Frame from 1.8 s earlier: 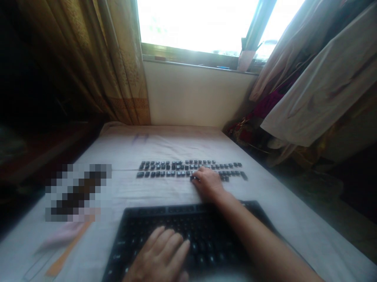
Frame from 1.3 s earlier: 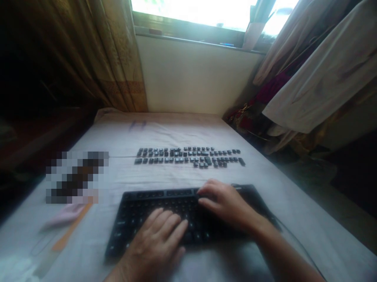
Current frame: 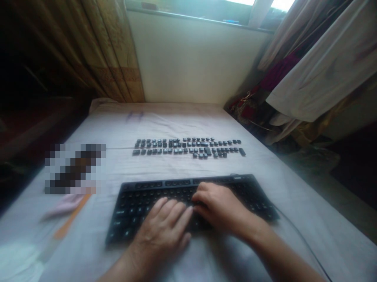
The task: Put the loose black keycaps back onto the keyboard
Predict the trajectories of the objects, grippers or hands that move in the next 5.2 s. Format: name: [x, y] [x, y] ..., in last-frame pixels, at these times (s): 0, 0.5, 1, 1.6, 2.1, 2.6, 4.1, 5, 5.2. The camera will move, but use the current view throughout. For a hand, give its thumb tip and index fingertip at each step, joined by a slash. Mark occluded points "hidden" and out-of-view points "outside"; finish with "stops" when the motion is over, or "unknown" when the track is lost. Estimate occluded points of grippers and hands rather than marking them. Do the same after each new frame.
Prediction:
black keycap: [195, 156] [195, 156] [195, 156] [195, 156] [195, 156] [195, 156] [195, 156] [190, 177] [185, 195]
black keyboard: [190, 205] [190, 205] [190, 205] [190, 205] [190, 205] [190, 205] [179, 201] [178, 196] [178, 196]
left hand: [190, 229]/[192, 211] [190, 229]/[192, 212] [190, 228]/[192, 211] [191, 229]/[193, 212] [191, 230]/[191, 211] [191, 230]/[191, 211] [167, 218]/[175, 203] [174, 219]/[181, 207] [176, 220]/[182, 207]
right hand: [197, 207]/[196, 208] [195, 204]/[193, 207] [194, 200]/[191, 204] [194, 202]/[191, 206] [195, 201]/[190, 205] [195, 202]/[189, 205] [212, 156]/[209, 157] [193, 180]/[190, 176] [190, 200]/[187, 195]

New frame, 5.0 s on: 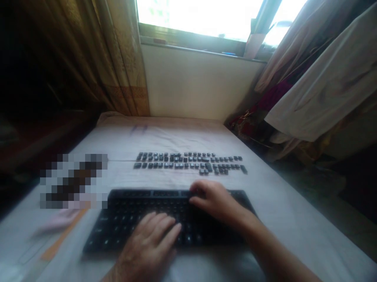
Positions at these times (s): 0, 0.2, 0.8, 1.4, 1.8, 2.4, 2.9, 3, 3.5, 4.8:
black keycap: [191, 195] [186, 215] [185, 214] [185, 214] [186, 214] [185, 215] [187, 213] [187, 214] [186, 217] hidden
left hand: [173, 243]/[180, 229] [175, 244]/[182, 229] [182, 242]/[184, 223] stops
right hand: [194, 198]/[191, 193] [190, 220]/[187, 215] [189, 217]/[183, 219] [187, 216]/[186, 218] [188, 215]/[185, 219] [188, 213]/[186, 219] [189, 212]/[186, 216] [189, 212]/[187, 216] [190, 215]/[187, 220] [223, 171]/[224, 177]

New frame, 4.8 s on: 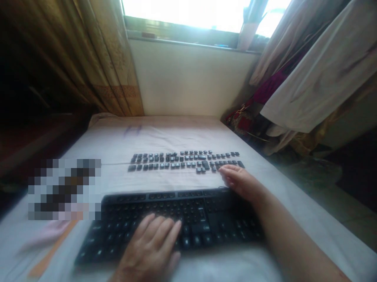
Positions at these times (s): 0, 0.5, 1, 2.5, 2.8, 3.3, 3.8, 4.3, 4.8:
black keycap: [199, 172] [199, 172] [198, 170] [191, 216] stops
left hand: [180, 247]/[181, 224] [178, 246]/[181, 225] [178, 244]/[181, 225] [182, 250]/[185, 230] [187, 247]/[189, 227] [189, 244]/[190, 224] stops
right hand: [219, 169]/[221, 174] [209, 164]/[207, 165] [202, 171]/[199, 167] [196, 220]/[190, 218] [194, 221]/[189, 218] [193, 220]/[189, 217] [192, 213]/[189, 216] stops

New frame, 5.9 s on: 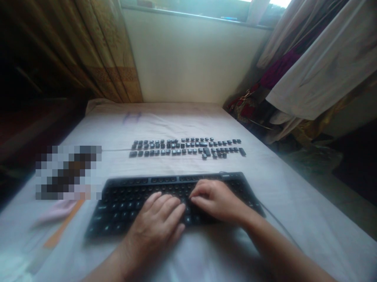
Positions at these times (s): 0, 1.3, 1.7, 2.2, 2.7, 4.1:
right hand: [194, 198]/[190, 203] [196, 194]/[191, 197] [193, 197]/[190, 199] [193, 197]/[190, 201] [196, 193]/[195, 197] [206, 164]/[203, 162]

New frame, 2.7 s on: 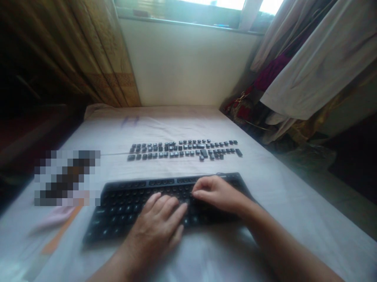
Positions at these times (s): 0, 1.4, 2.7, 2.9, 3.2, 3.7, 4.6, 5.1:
black keycap: [201, 159] [200, 162] [196, 199] [196, 199] [195, 200] [199, 193] hidden hidden
left hand: [181, 221]/[187, 207] [182, 221]/[189, 209] [192, 221]/[195, 206] stops
right hand: [194, 194]/[193, 198] [203, 165]/[200, 163] [199, 201]/[192, 201] [199, 198]/[193, 200] [199, 199]/[194, 200] [199, 192]/[197, 196] [230, 158]/[229, 164] [217, 156]/[213, 154]

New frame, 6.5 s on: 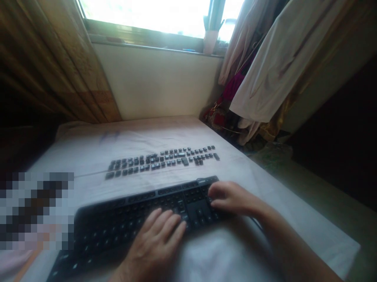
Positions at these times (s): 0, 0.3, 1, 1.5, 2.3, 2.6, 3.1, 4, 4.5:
left hand: [180, 236]/[187, 225] [205, 230]/[205, 211] [212, 226]/[210, 202] [211, 224]/[209, 203] [211, 224]/[209, 205] [211, 227]/[209, 204] [199, 228]/[199, 205] [199, 228]/[197, 206] [197, 226]/[198, 206]
right hand: [215, 204]/[209, 201] [215, 204]/[209, 200] [213, 201]/[208, 200] [213, 203]/[208, 200] [212, 198]/[210, 200] [219, 180]/[217, 183] [213, 180]/[210, 184] [198, 165]/[196, 164] [203, 171]/[200, 171]

